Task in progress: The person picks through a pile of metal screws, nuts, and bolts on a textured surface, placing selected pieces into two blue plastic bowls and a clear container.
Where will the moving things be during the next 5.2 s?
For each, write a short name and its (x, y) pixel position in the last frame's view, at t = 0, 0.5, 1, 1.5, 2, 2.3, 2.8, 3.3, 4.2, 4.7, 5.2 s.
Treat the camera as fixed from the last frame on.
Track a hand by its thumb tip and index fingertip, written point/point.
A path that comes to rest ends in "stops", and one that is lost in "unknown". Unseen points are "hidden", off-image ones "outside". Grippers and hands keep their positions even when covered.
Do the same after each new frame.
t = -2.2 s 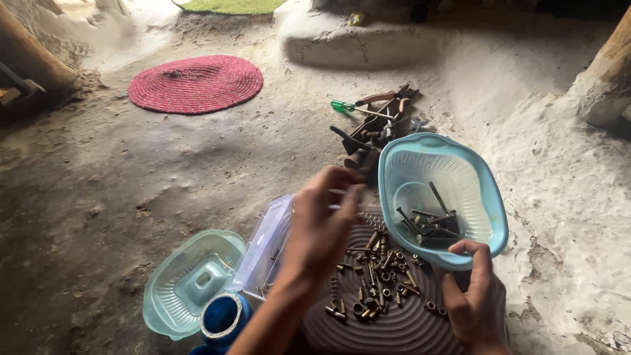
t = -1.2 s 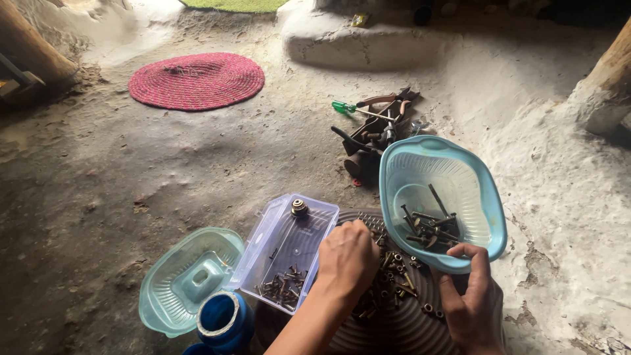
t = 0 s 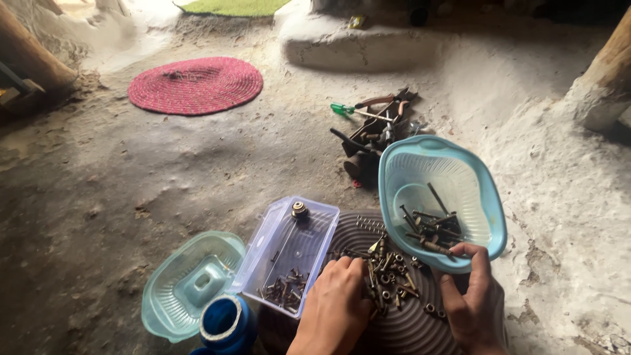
left hand: (371, 304)/(361, 273) (431, 234)/(403, 194) (405, 274)/(400, 234) (403, 251)/(391, 232) (374, 251)/(365, 209) (357, 273)/(358, 264) (360, 266)/(358, 267) (346, 283)/(347, 276) (389, 208)/(385, 211) (337, 319)/(353, 280) (364, 265)/(369, 259)
right hand: (446, 272)/(456, 251) (446, 272)/(456, 251) (450, 268)/(468, 245) (465, 260)/(523, 230) (445, 261)/(475, 244) stops

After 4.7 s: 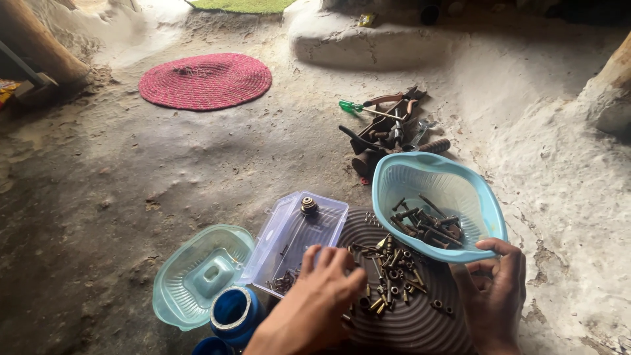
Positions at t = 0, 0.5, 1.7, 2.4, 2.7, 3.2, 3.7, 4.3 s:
left hand: (343, 312)/(359, 275) (370, 260)/(375, 255) (344, 229)/(361, 235) (397, 253)/(385, 254) (385, 258)/(381, 263) (335, 214)/(344, 220) (418, 181)/(423, 192) (431, 167)/(438, 168)

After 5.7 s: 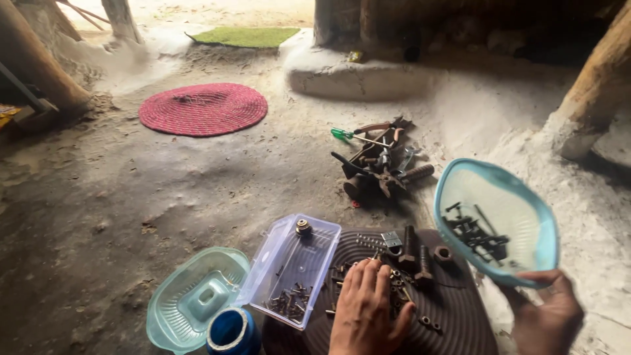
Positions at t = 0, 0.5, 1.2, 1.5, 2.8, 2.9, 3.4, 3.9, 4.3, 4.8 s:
light blue plastic bowl: (496, 223) (533, 258) (536, 284) stops
left hand: (410, 306)/(384, 266) (412, 303)/(387, 267) (407, 296)/(381, 265) (402, 291)/(379, 260) (387, 296)/(374, 264) stops
right hand: (496, 279)/(518, 280) (541, 316)/(558, 312) (517, 316)/(550, 284) (432, 269)/(442, 240) (392, 280)/(391, 248) (392, 278)/(392, 248) (391, 279)/(397, 240) (389, 277)/(397, 235) (391, 278)/(399, 238) (391, 276)/(399, 242)

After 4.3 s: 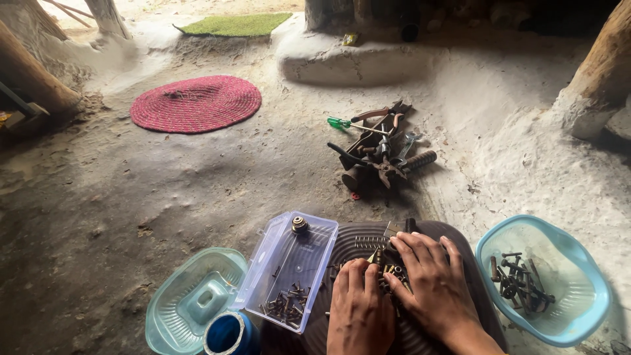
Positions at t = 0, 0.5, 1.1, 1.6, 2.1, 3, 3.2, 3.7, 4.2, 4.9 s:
left hand: (384, 296)/(372, 265) (385, 296)/(372, 263) (369, 287)/(357, 259) (384, 298)/(373, 262) (378, 249)/(383, 212) (383, 235)/(381, 238) (384, 233)/(380, 233) (382, 241)/(380, 234) (385, 257)/(383, 248) (359, 269)/(362, 263)
right hand: (388, 275)/(395, 234) (388, 273)/(396, 237) (389, 274)/(395, 235) (390, 274)/(395, 233) (389, 277)/(394, 229) (403, 267)/(405, 247) (410, 262)/(411, 247) (403, 263)/(403, 240) (403, 262)/(406, 245) (407, 263)/(408, 255)

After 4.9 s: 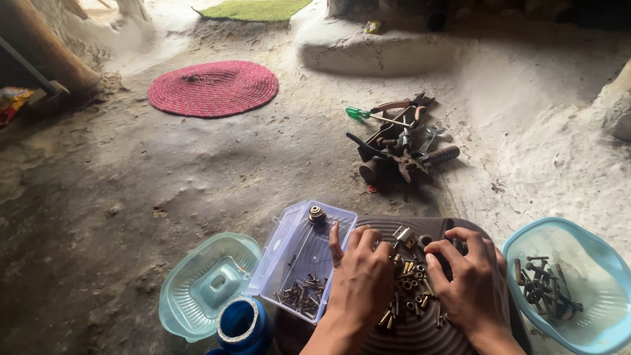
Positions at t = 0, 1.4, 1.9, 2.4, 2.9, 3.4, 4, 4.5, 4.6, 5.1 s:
left hand: (380, 263)/(383, 257) (305, 283)/(300, 277) (317, 281)/(313, 265) (369, 248)/(370, 239) (376, 259)/(379, 242) (411, 284)/(412, 268) (396, 268)/(388, 279) (420, 292)/(400, 273) (428, 306)/(404, 276) (414, 293)/(391, 238)
right hand: (430, 260)/(431, 252) (435, 257)/(436, 253) (436, 256)/(437, 251) (436, 256)/(438, 251) (439, 255)/(439, 248) (449, 248)/(450, 238) (405, 291)/(411, 262) (394, 307)/(402, 262) (397, 305)/(405, 266) (402, 289)/(405, 257)

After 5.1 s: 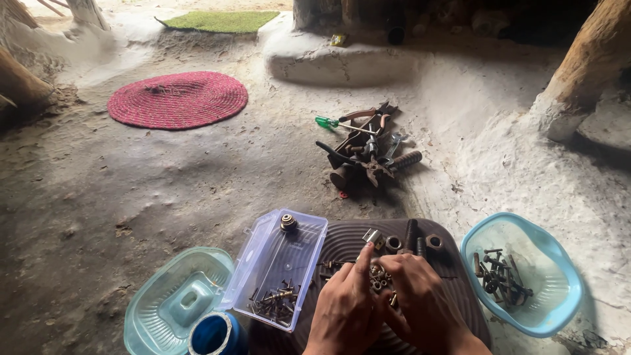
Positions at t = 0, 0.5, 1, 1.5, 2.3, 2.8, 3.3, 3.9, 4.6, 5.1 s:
left hand: (388, 293)/(364, 242) (381, 288)/(373, 246) (380, 284)/(365, 246) (383, 279)/(368, 248) (412, 309)/(385, 275) (395, 295)/(390, 288) (396, 294)/(384, 268) (383, 283)/(381, 265) stops
right hand: (377, 291)/(379, 259) (387, 281)/(383, 257) (432, 252)/(438, 246) (471, 253)/(494, 238) (416, 281)/(423, 275) (409, 287)/(416, 268) (469, 252)/(471, 256) (438, 260)/(443, 245) (412, 282)/(410, 265) (425, 275)/(425, 261)

